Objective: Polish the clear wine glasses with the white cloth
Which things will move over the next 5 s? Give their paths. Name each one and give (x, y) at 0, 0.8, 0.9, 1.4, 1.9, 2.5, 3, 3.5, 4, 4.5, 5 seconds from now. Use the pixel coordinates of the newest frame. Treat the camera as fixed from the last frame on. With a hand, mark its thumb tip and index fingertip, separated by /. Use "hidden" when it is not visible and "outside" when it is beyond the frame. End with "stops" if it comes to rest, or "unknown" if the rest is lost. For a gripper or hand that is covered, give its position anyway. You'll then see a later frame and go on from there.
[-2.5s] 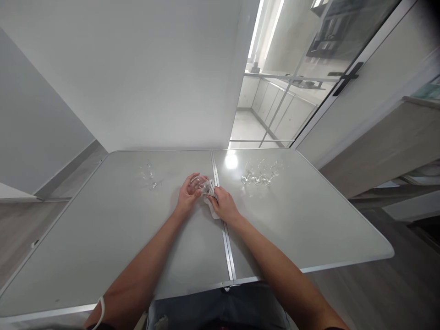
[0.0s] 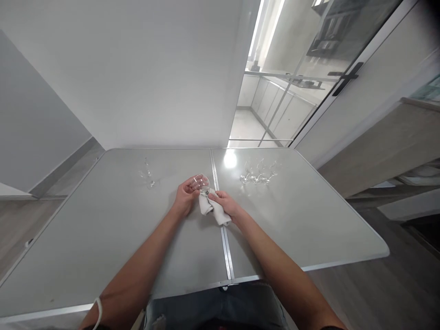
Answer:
white cloth: (213, 208) (212, 207) (212, 201) (212, 206) (215, 199) (218, 192) (206, 189) (209, 187) (209, 192) (216, 201) (218, 209)
clear wine glass: (201, 185) (201, 187) (200, 187) (201, 187) (203, 190) (192, 184) (194, 188) (198, 189) (196, 189) (189, 187) (202, 189)
left hand: (199, 193)/(200, 177) (201, 192)/(202, 180) (203, 192)/(201, 179) (198, 192)/(202, 180) (208, 196)/(208, 183) (198, 184)/(194, 176) (204, 188)/(199, 186) (205, 189)/(200, 187) (204, 190)/(200, 187) (200, 185)/(194, 183) (209, 195)/(206, 191)

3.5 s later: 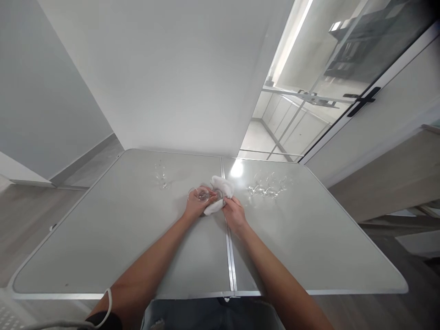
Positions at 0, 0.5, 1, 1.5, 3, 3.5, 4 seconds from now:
white cloth: (219, 193) (218, 199) (225, 209) (225, 216) (269, 223) (190, 205) (188, 192)
clear wine glass: (208, 194) (207, 194) (200, 191) (212, 195) (266, 192) (266, 196) (266, 196)
clear wine glass: (161, 177) (161, 177) (161, 177) (161, 177) (161, 177) (161, 177) (175, 179)
right hand: (222, 198)/(221, 196) (221, 199)/(218, 196) (230, 196)/(232, 205) (215, 205)/(215, 199) (266, 204)/(269, 208) (181, 189)/(181, 179) (177, 174)/(182, 178)

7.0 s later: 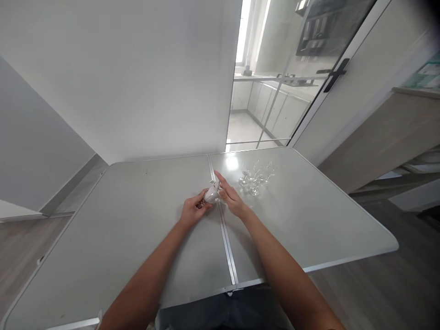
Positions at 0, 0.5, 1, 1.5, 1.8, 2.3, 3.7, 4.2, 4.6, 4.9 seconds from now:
right hand: (220, 189)/(216, 172) (224, 191)/(213, 176) (223, 186)/(210, 182) (213, 196)/(208, 181) (217, 191)/(212, 184) (215, 198)/(209, 186) (216, 196)/(211, 187) (230, 189)/(233, 182) (268, 167)/(263, 158) (261, 165)/(257, 161)

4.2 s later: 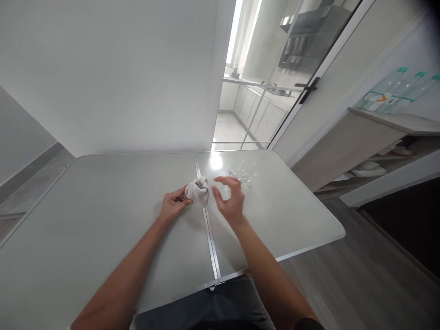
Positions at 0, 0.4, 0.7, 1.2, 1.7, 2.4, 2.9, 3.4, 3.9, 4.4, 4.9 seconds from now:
white cloth: (198, 191) (198, 190) (198, 190) (198, 190) (198, 190) (198, 197) (198, 197) (196, 203) (199, 196) (199, 203) (199, 193)
clear wine glass: (192, 193) (193, 192) (193, 192) (193, 192) (193, 192) (195, 199) (195, 199) (194, 202) (196, 198) (196, 202) (194, 198)
left hand: (193, 200)/(190, 185) (192, 199)/(190, 184) (193, 199)/(190, 185) (193, 199)/(191, 185) (193, 199)/(191, 185) (197, 206)/(196, 190) (198, 207)/(199, 201) (193, 209)/(192, 213) (195, 202)/(196, 190) (194, 203)/(193, 209) (186, 199)/(191, 207)
right hand: (217, 187)/(220, 181) (252, 168)/(248, 159) (245, 165)/(242, 161) (249, 160)/(243, 160) (257, 145)/(250, 139) (205, 204)/(192, 183) (205, 203)/(193, 187) (198, 211)/(186, 196) (200, 195)/(197, 183) (198, 204)/(188, 192) (199, 201)/(194, 189)

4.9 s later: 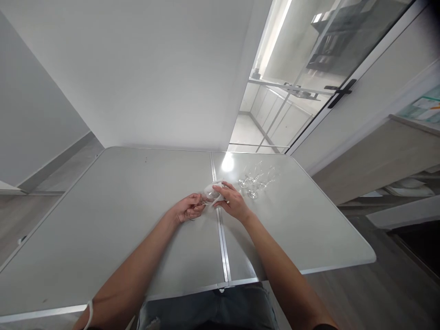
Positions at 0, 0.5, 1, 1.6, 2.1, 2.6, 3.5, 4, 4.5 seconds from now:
white cloth: (215, 192) (214, 197) (217, 199) (219, 185) (210, 189) (209, 183) (208, 182) (217, 195) (206, 198)
clear wine glass: (210, 196) (211, 198) (211, 202) (211, 189) (206, 188) (206, 190) (203, 190) (213, 199) (205, 186)
left hand: (202, 196)/(205, 205) (206, 201)/(211, 193) (209, 198)/(206, 209) (208, 195)/(209, 188) (206, 192)/(200, 187) (210, 200)/(206, 191) (201, 195)/(196, 198) (212, 205)/(201, 212) (203, 191)/(195, 199)
right hand: (215, 200)/(211, 187) (209, 193)/(210, 180) (215, 205)/(212, 180) (236, 180)/(232, 184) (224, 184)/(222, 191) (209, 195)/(206, 195) (205, 198)/(205, 200) (226, 182)/(226, 190) (210, 192)/(212, 194)

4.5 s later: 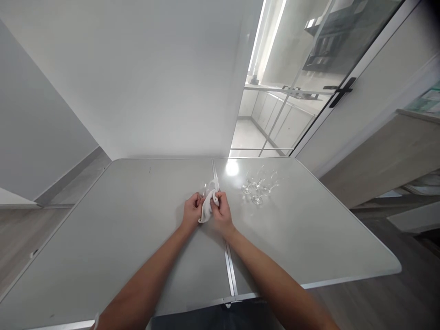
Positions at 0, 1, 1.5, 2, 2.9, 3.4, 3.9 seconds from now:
white cloth: (208, 205) (218, 205) (208, 214) (206, 215) (203, 216) (202, 210) (207, 217)
clear wine glass: (207, 193) (213, 198) (207, 198) (199, 196) (196, 195) (197, 194) (200, 195)
left hand: (205, 199)/(197, 207) (212, 205)/(202, 211) (202, 197)/(203, 205) (198, 193)/(201, 186) (194, 190)/(196, 186) (195, 190)/(194, 185) (194, 189)/(199, 186)
right hand: (212, 200)/(214, 202) (226, 189)/(215, 191) (206, 201)/(205, 197) unknown

